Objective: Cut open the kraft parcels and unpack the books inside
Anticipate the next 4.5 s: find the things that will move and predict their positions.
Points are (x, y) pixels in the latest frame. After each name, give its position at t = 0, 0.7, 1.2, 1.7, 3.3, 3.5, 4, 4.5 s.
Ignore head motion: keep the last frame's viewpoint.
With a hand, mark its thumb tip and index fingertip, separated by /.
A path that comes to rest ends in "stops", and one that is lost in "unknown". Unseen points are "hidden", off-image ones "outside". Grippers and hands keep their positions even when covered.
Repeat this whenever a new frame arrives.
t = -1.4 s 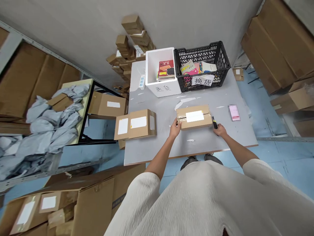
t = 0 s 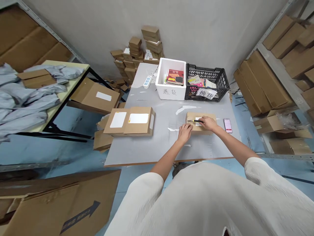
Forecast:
black and yellow utility knife: (197, 121) (206, 121) (221, 121) (227, 124) hidden (219, 126) stops
left hand: (191, 130)/(194, 127) (190, 130)/(193, 128) (189, 130)/(192, 128) (193, 129)/(196, 123) (197, 131)/(198, 123) (198, 131)/(199, 121) (197, 122)/(199, 113) (198, 121)/(199, 114)
right hand: (200, 123)/(199, 122) (209, 122)/(207, 122) (222, 123)/(221, 124) (229, 126)/(227, 126) unknown

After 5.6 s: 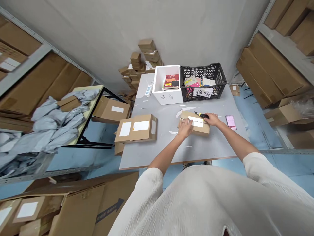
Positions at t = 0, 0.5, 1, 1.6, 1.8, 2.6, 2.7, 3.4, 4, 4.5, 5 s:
small kraft cardboard parcel: (195, 123) (195, 121) (192, 121) (189, 124) (187, 124) (187, 124) (188, 124) (188, 125) (188, 125) (193, 131) (194, 129)
black and yellow utility knife: (202, 115) (203, 122) (204, 114) (207, 119) (210, 122) (212, 123) (212, 125) (213, 123) (207, 124) stops
left hand: (191, 130)/(192, 121) (193, 123)/(192, 119) (198, 135)/(198, 119) (194, 132)/(197, 122) (192, 132)/(196, 124) (194, 123)/(196, 117) (194, 124)/(196, 116) (195, 123)/(196, 115) (182, 134)/(178, 120) (183, 132)/(181, 124) (183, 129)/(178, 121)
right hand: (205, 118)/(204, 116) (204, 126)/(204, 124) (204, 118)/(206, 116) (208, 122)/(208, 123) (212, 122)/(212, 124) (213, 124)/(214, 125) (213, 127)/(212, 126) (213, 127)/(212, 122) (207, 127)/(207, 123) (206, 125)/(207, 121) (208, 126)/(209, 124)

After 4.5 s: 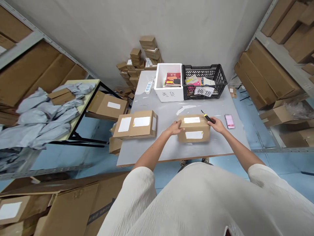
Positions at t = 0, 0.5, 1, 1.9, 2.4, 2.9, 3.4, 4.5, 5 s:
small kraft cardboard parcel: (193, 128) (194, 127) (195, 126) (197, 123) stops
black and yellow utility knife: (208, 118) (209, 120) (209, 123) (214, 116) (201, 118) (192, 120) (192, 119) (224, 114) (218, 118)
left hand: (184, 129)/(181, 121) (183, 126)/(178, 118) (188, 138)/(181, 122) (186, 122)/(182, 118) (187, 126)/(183, 117) (188, 125)/(184, 117) (188, 125)/(184, 117) (199, 129)/(199, 120) (203, 130)/(203, 122)
right hand: (207, 122)/(208, 119) (208, 124)/(209, 122) (207, 126)/(208, 125) (212, 118)/(213, 117) (203, 120)/(201, 119) (194, 121)/(193, 120) (193, 120)/(193, 120) (227, 115)/(225, 115) (221, 120)/(217, 119)

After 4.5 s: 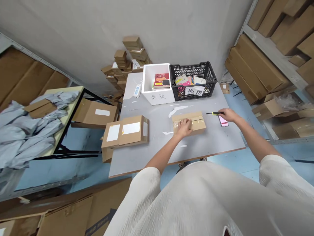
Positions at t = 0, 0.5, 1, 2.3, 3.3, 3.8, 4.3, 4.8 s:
black and yellow utility knife: (216, 113) (210, 118) (206, 122) (207, 125) (193, 116) (194, 123) (196, 114) (198, 118)
left hand: (192, 130)/(192, 121) (196, 131)/(196, 123) (192, 134)/(194, 124) (192, 122)/(193, 115) (188, 132)/(185, 123) (177, 125)/(179, 122) (195, 129)/(190, 118) (188, 132)/(189, 121)
right hand: (219, 114)/(217, 114) (214, 119)/(210, 118) (208, 123)/(208, 126) (209, 127)/(207, 124) (194, 118)/(194, 117) (195, 127)/(195, 124) (196, 117)/(197, 116) (198, 122)/(199, 121)

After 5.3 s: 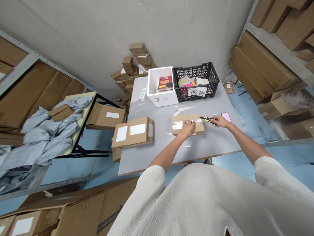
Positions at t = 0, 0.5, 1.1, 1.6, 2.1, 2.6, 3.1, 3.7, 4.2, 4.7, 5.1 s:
black and yellow utility knife: (208, 120) (208, 121) (210, 125) (215, 125) (209, 126) (209, 125) (214, 119) (216, 126) (218, 121) (216, 122) (214, 122)
left hand: (192, 133)/(195, 123) (192, 134)/(195, 125) (192, 135)/(196, 125) (195, 130)/(196, 121) (194, 125)/(195, 116) (194, 123)/(194, 116) (194, 124)/(193, 118) (195, 127)/(193, 119) (197, 126)/(194, 119) (197, 127)/(194, 119) (194, 127)/(192, 121)
right hand: (209, 120)/(211, 122) (210, 122)/(210, 122) (211, 127)/(214, 128) (213, 125)/(216, 126) (212, 128)/(210, 125) (212, 128)/(210, 124) (215, 123)/(215, 119) (218, 131)/(218, 128) (219, 127)/(219, 125) (217, 129)/(218, 127) (213, 125)/(213, 123)

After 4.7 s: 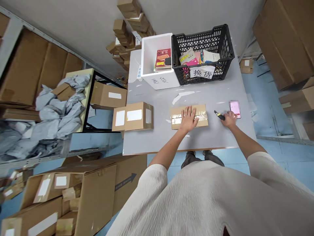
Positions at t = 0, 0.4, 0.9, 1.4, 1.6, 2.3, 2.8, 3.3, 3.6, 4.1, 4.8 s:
black and yellow utility knife: (220, 115) (217, 117) (211, 135) (211, 135) (211, 135) (211, 135) hidden hidden hidden hidden hidden
left hand: (198, 118)/(196, 108) (193, 119)/(193, 110) (179, 122)/(173, 110) (181, 122)/(174, 110) (181, 122)/(169, 108) (180, 123)/(181, 118) (180, 131)/(179, 131) (185, 137)/(192, 126) (179, 136)/(179, 120) (181, 135)/(177, 117) (178, 132)/(181, 113)
right hand: (221, 120)/(223, 117) (217, 116)/(217, 114) (204, 118)/(205, 107) (207, 116)/(207, 108) (207, 112)/(209, 105) (205, 107)/(203, 103) (203, 109)/(203, 104) (196, 113)/(201, 105) (196, 115)/(201, 105) (198, 115)/(201, 103) (220, 117)/(223, 106)

